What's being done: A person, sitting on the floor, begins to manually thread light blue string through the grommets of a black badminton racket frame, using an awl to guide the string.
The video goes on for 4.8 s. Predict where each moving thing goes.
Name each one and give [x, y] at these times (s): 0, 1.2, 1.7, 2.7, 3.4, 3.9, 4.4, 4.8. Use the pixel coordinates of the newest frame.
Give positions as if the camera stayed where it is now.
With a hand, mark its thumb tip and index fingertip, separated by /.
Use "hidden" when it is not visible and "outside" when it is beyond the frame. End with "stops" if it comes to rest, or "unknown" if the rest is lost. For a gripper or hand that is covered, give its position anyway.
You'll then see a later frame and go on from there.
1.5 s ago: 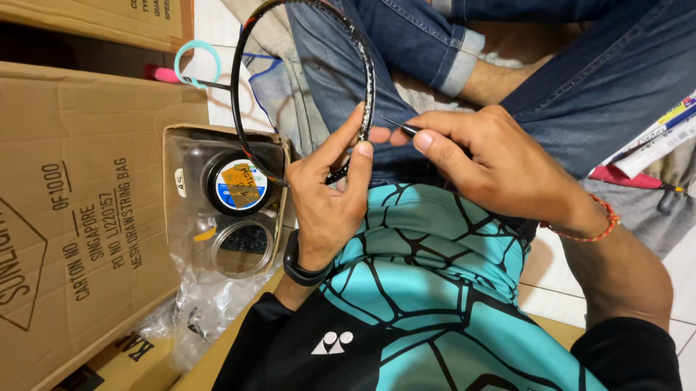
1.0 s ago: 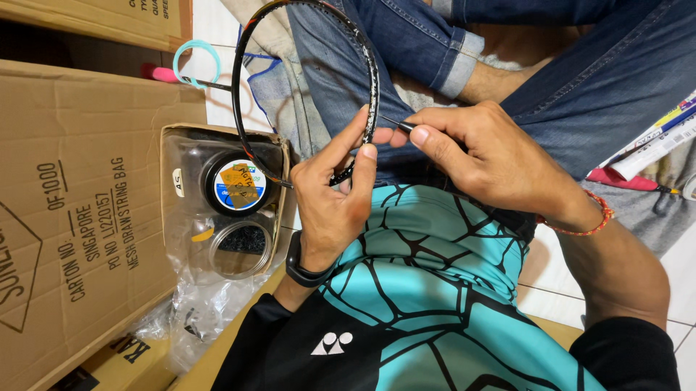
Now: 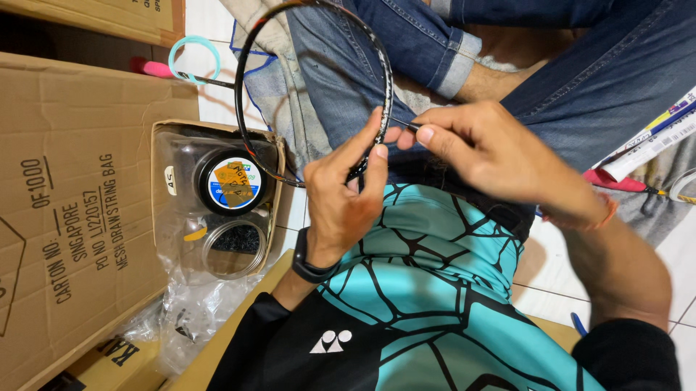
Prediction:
black badminton racket with pink grip: [294, 87] [292, 81] [293, 80] [310, 89] [299, 67] [297, 71] [313, 74] [291, 60]
black awl with green cap: [428, 133] [428, 147] [430, 144] [441, 136] [435, 149] [427, 146] [435, 142] [433, 125]
left hand: [379, 146]/[381, 110] [378, 136]/[378, 100] [387, 135]/[384, 102] [406, 136]/[404, 106] [388, 127]/[382, 80] [388, 128]/[385, 85] [399, 136]/[398, 99] [378, 122]/[380, 89]
right hand: [420, 132]/[399, 145] [415, 146]/[396, 156] [421, 144]/[397, 146] [424, 135]/[440, 161] [436, 150]/[407, 165] [422, 142]/[399, 171] [424, 151]/[429, 144] [421, 134]/[410, 105]

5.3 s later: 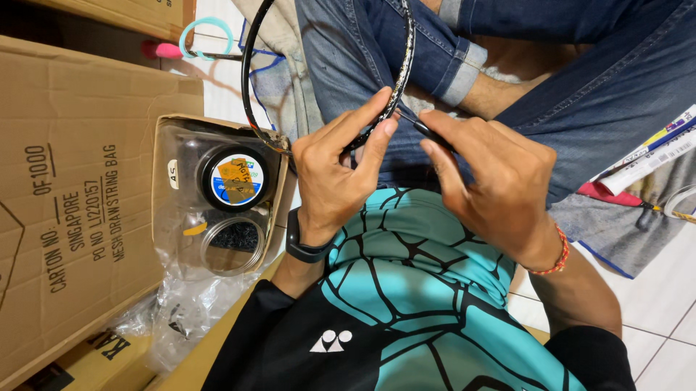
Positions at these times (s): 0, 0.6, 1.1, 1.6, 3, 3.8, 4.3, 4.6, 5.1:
black badminton racket with pink grip: [304, 61] [328, 65] [325, 62] [324, 64] [329, 67] [320, 60] [321, 59] [335, 59] [335, 56]
black awl with green cap: [435, 135] [446, 119] [464, 129] [444, 130] [450, 132] [438, 129] [435, 128] [459, 117] [454, 120]
left hand: [389, 121]/[387, 92] [415, 119]/[415, 91] [405, 116]/[412, 79] [403, 116]/[402, 91] [403, 119]/[415, 83] [399, 111]/[399, 83] [404, 112]/[406, 83] [415, 106]/[421, 77] [405, 103]/[411, 73]
right hand: [425, 135]/[423, 118] [441, 126]/[447, 117] [460, 129]/[445, 118] [440, 129]/[436, 109] [451, 131]/[430, 137] [429, 127]/[427, 108] [431, 126]/[430, 107] [445, 114]/[436, 126] [447, 123]/[444, 100]

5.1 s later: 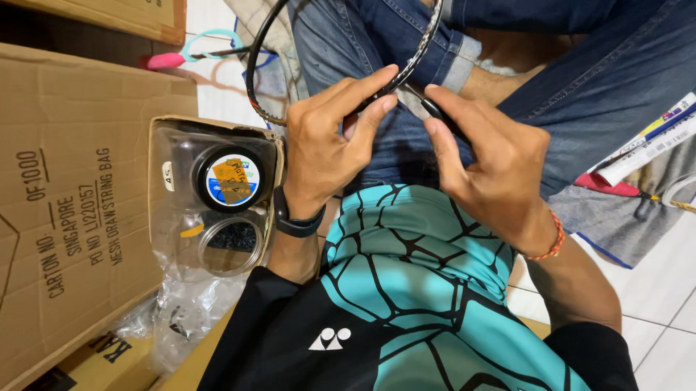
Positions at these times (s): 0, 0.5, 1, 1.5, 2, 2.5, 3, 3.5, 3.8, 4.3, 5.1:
black badminton racket with pink grip: [318, 52] [318, 52] [337, 54] [346, 79] [331, 100] [334, 86] [327, 89] [321, 94] [314, 95] stops
black awl with green cap: [439, 114] [431, 110] [449, 107] [511, 159] [565, 141] [544, 133] [514, 136] [515, 133] [508, 136] [487, 131] [499, 98]
left hand: [390, 98]/[395, 68] [397, 98]/[400, 72] [417, 101]/[422, 76] [434, 134]/[447, 107] [425, 149]/[424, 123] [443, 120]/[430, 95] [440, 116]/[426, 95] [437, 116]/[419, 97] [434, 118]/[417, 98] [428, 118]/[407, 104] [422, 118]/[404, 102]
right hand: [433, 117]/[429, 94] [432, 112]/[428, 92] [446, 113]/[452, 116] [485, 153]/[495, 130] [527, 144]/[524, 126] [516, 134]/[657, 154] [492, 134]/[609, 160] [494, 131]/[606, 165] [489, 131]/[595, 163] [462, 117]/[563, 153] [474, 113]/[580, 75]

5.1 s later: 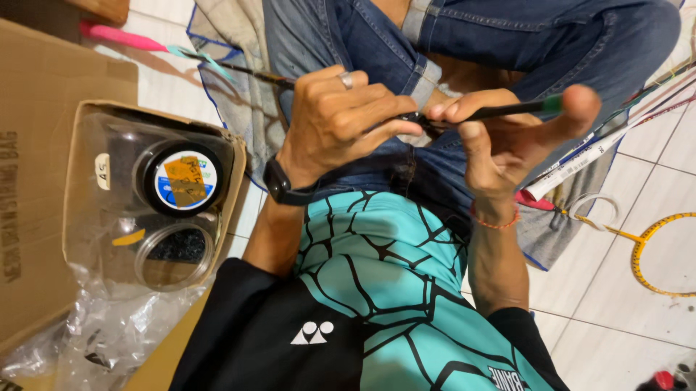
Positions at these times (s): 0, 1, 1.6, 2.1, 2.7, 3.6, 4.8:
black badminton racket with pink grip: [318, 91] [317, 89] [305, 87] [318, 91] [310, 88] [345, 21] [347, 20]
black awl with green cap: [502, 111] [494, 134] [483, 123] [528, 120] [510, 130] [438, 123] [442, 142]
left hand: [429, 123]/[410, 107] [434, 120]/[412, 104] [423, 119]/[405, 105] [435, 122]/[410, 104] [428, 123]/[416, 108] [416, 88]/[427, 64] [424, 93]/[430, 65]
right hand: [471, 123]/[582, 95] [461, 126]/[574, 155] [459, 121]/[547, 121] [493, 116]/[619, 135] [507, 134]/[589, 134] [446, 132]/[414, 117] [449, 128]/[419, 142]

